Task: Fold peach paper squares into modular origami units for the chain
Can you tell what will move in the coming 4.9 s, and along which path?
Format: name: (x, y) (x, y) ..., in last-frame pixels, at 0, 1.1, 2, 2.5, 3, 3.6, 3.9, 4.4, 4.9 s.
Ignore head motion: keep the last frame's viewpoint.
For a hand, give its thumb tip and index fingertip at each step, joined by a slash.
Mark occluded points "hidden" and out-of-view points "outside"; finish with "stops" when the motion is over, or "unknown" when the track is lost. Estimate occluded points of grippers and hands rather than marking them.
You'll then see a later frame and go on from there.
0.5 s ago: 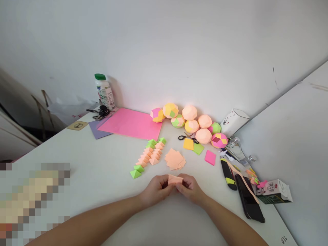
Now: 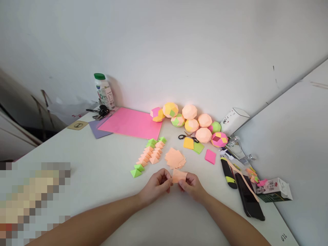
peach paper square: (178, 176) (179, 178) (175, 188) stops
left hand: (174, 180)/(169, 181) (175, 179)/(176, 185) (175, 184)/(176, 181) (174, 183)/(180, 176) (177, 182)/(180, 187) (177, 184)/(168, 194) (176, 183)/(177, 189) (175, 182)/(178, 178) (175, 181)/(176, 179)
right hand: (179, 181)/(180, 185) (181, 179)/(180, 181) (176, 183)/(181, 189) (178, 182)/(178, 187) (178, 181)/(180, 180) (178, 182)/(180, 182) (180, 179)/(180, 183) (180, 178)/(179, 180) (177, 181)/(175, 181)

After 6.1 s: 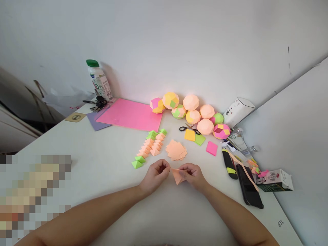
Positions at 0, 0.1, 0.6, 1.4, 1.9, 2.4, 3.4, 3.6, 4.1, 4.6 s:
left hand: (171, 167)/(168, 171) (172, 168)/(171, 170) (176, 175)/(173, 178) (172, 173)/(170, 175) (172, 164)/(171, 165) (171, 165)/(171, 164) (173, 167)/(173, 168) (175, 170)/(176, 168) (177, 172)/(182, 175) (177, 173)/(181, 177)
right hand: (180, 171)/(178, 172) (179, 172)/(178, 173) (178, 176)/(176, 177) (179, 173)/(181, 176) (181, 170)/(179, 170) (179, 172)/(177, 163) (179, 174)/(182, 181) (178, 175)/(181, 181) (179, 173)/(181, 178) (180, 173)/(179, 170)

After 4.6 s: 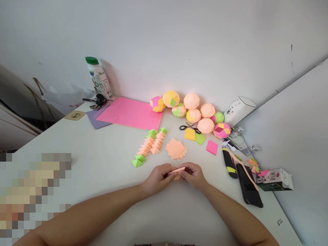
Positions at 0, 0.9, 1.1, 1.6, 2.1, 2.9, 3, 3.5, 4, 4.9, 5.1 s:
left hand: (177, 172)/(181, 176) (177, 173)/(176, 181) (177, 173)/(174, 182) (176, 173)/(175, 181) (177, 173)/(179, 180) (178, 173)/(176, 183) (177, 173)/(178, 178) (176, 170)/(178, 172) (175, 168)/(177, 169) (175, 168)/(173, 172) (175, 168)/(173, 173)

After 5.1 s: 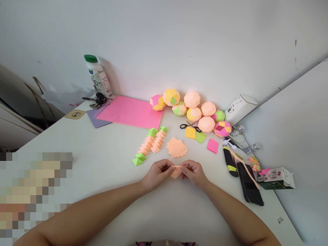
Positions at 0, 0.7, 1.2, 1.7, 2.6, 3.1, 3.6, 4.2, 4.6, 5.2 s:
left hand: (175, 167)/(173, 171) (176, 169)/(173, 173) (172, 167)/(169, 169) (175, 171)/(173, 174) (174, 173)/(171, 174) (174, 162)/(173, 168) (173, 164)/(175, 164) (176, 169)/(177, 163) (177, 173)/(179, 164) (176, 171)/(179, 165)
right hand: (181, 168)/(180, 169) (179, 170)/(178, 171) (180, 168)/(180, 170) (179, 170)/(179, 173) (184, 168)/(186, 171) (181, 167)/(184, 171) (181, 168)/(181, 170) (182, 167)/(182, 171) (182, 167)/(184, 175) (181, 168)/(181, 172)

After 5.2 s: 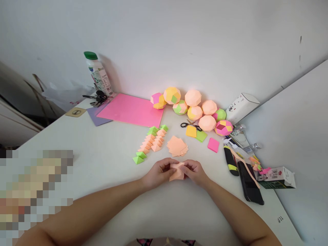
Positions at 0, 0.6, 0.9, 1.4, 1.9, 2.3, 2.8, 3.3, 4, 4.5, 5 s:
right hand: (182, 167)/(181, 171) (182, 166)/(182, 170) (181, 167)/(180, 165) (181, 168)/(180, 167) (180, 168)/(180, 169) (180, 168)/(179, 169) (180, 168)/(180, 164) (180, 169)/(180, 165) (180, 169)/(180, 168) stops

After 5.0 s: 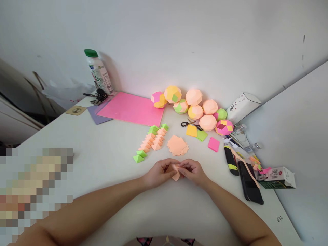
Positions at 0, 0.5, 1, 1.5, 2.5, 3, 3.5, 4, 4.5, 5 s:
left hand: (178, 171)/(182, 164) (177, 171)/(181, 165) (176, 171)/(179, 164) (178, 172)/(180, 164) (177, 171)/(180, 165) (177, 170)/(180, 164) (178, 169)/(177, 168) (177, 168)/(175, 170) (177, 167)/(175, 169) (177, 167)/(177, 168)

